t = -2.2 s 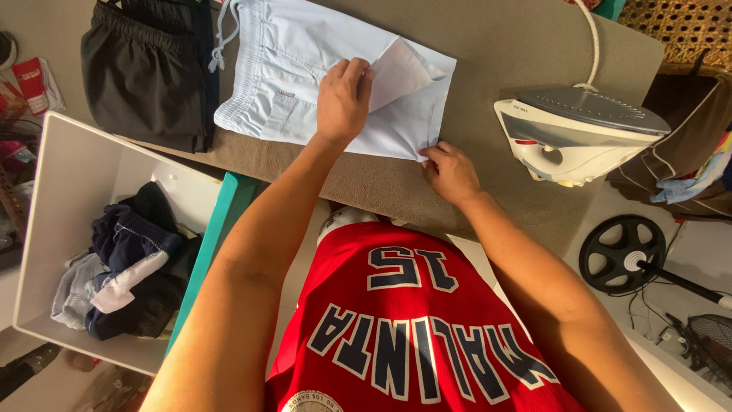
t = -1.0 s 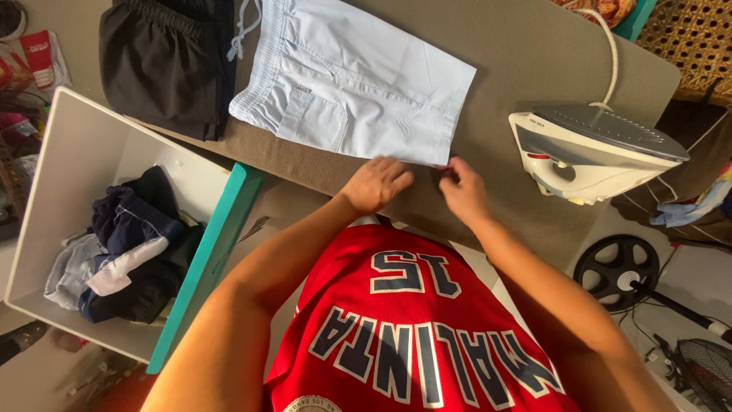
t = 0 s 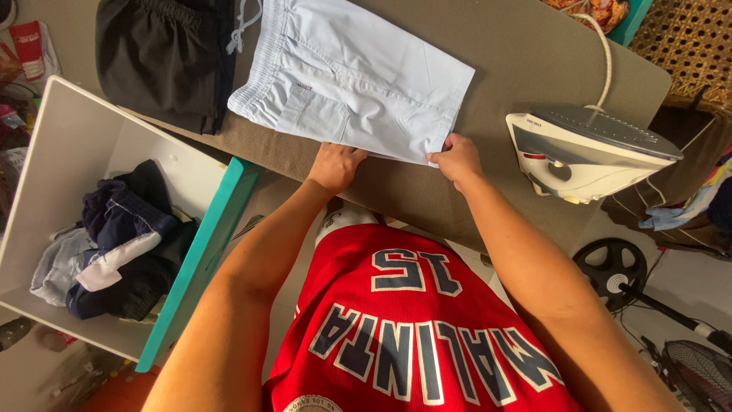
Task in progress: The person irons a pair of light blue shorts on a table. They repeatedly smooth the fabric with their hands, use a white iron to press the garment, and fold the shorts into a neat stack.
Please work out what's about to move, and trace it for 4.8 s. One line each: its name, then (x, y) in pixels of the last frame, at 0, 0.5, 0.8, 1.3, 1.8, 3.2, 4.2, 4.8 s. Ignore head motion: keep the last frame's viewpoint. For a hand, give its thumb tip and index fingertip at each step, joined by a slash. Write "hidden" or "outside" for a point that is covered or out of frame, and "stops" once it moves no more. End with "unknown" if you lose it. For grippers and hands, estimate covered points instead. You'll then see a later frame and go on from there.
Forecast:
left hand: (358, 157)/(366, 146) (380, 174)/(379, 152) (388, 186)/(384, 170) (406, 154)/(427, 124) (415, 166)/(424, 141) (383, 114)/(385, 122) (396, 107)/(401, 112) (408, 137)/(412, 125)
right hand: (429, 158)/(441, 152) (428, 162)/(440, 152) (429, 162)/(441, 162) (441, 167)/(447, 169) (541, 204)/(555, 204) (430, 151)/(430, 118) (426, 166)/(387, 161) (421, 195)/(392, 171)

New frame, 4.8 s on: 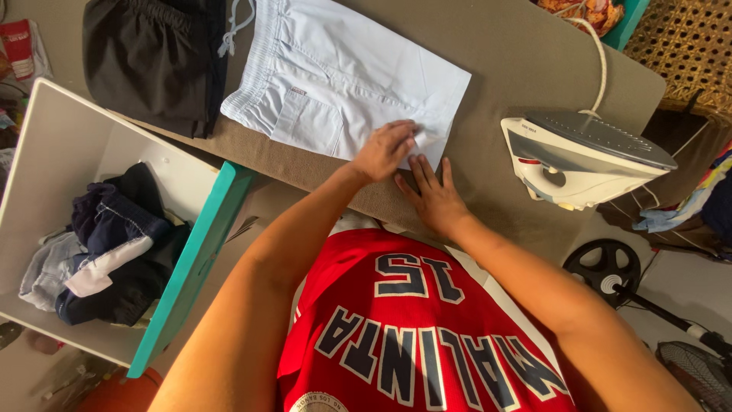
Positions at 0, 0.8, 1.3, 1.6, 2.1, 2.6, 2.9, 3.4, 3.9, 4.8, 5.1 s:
light blue shorts: (344, 82) (348, 87) (342, 84) (340, 82) (344, 83) (343, 80) (347, 83) (350, 89) (356, 93) (363, 115) (356, 145)
white clothes iron: (579, 158) (580, 162) (429, 160) (390, 151) (425, 163) (427, 159) (473, 178) (602, 87) (578, 149) (584, 158) (584, 158)
left hand: (412, 142)/(416, 131) (398, 175)/(407, 147) (352, 149)/(351, 101) (290, 112)/(255, 79) (249, 94)/(234, 94) (244, 94)/(232, 99) (247, 100)/(237, 103) (251, 150)/(250, 111) (247, 141)/(256, 108) (249, 143)/(244, 127) (220, 116)/(223, 98)
right hand: (423, 200)/(395, 176) (547, 184)/(564, 177) (438, 165)/(465, 148) (393, 152)/(420, 135) (425, 164)/(452, 148) (431, 160)/(459, 149) (478, 179)/(504, 171) (574, 135)/(619, 101) (538, 174)/(568, 168) (458, 164)/(465, 162) (535, 152)/(525, 146)

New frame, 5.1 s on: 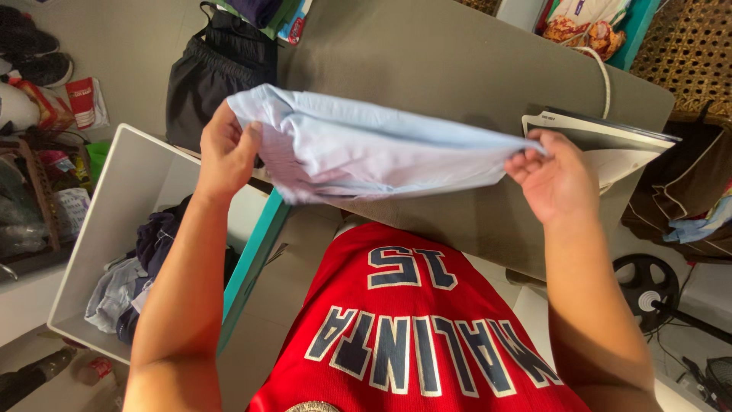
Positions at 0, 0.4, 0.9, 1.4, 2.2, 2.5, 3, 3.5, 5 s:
light blue shorts: (377, 145) (386, 130) (383, 127) (385, 125) (383, 126) (387, 131) (392, 181) (388, 154) (392, 150)
left hand: (260, 122)/(262, 108) (318, 115)/(303, 85) (363, 154)/(345, 111) (318, 94)/(321, 63) (313, 148)/(287, 125) (313, 170)/(290, 155) (310, 230)/(322, 212) (301, 160)/(295, 157) (403, 171)/(401, 138)
right hand: (545, 140)/(535, 136) (477, 134)/(486, 116) (453, 176)/(463, 139) (460, 138)/(484, 114) (459, 160)/(483, 147) (458, 169)/(467, 165) (484, 219)/(480, 197) (479, 157)/(489, 146) (467, 161)/(486, 155)

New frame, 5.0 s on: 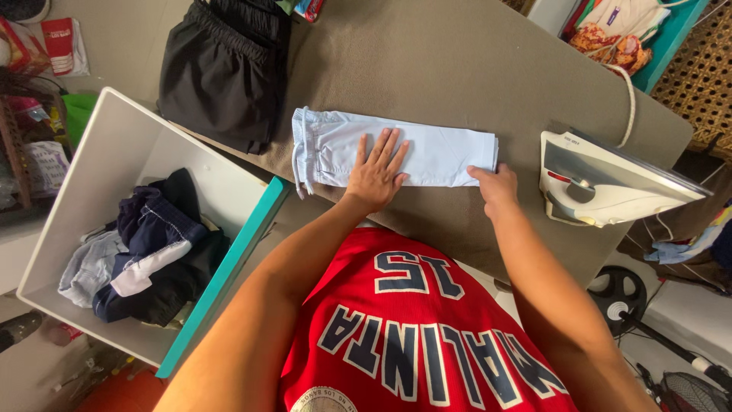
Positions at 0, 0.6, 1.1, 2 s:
light blue shorts: (396, 151) (340, 147) (336, 152) (334, 135)
left hand: (405, 176)/(407, 141) (311, 144)/(336, 138) (296, 154)/(286, 144) (333, 149)/(325, 110)
right hand: (470, 170)/(489, 166) (333, 193)/(337, 168) (360, 164)/(359, 135) (345, 160)/(346, 118)

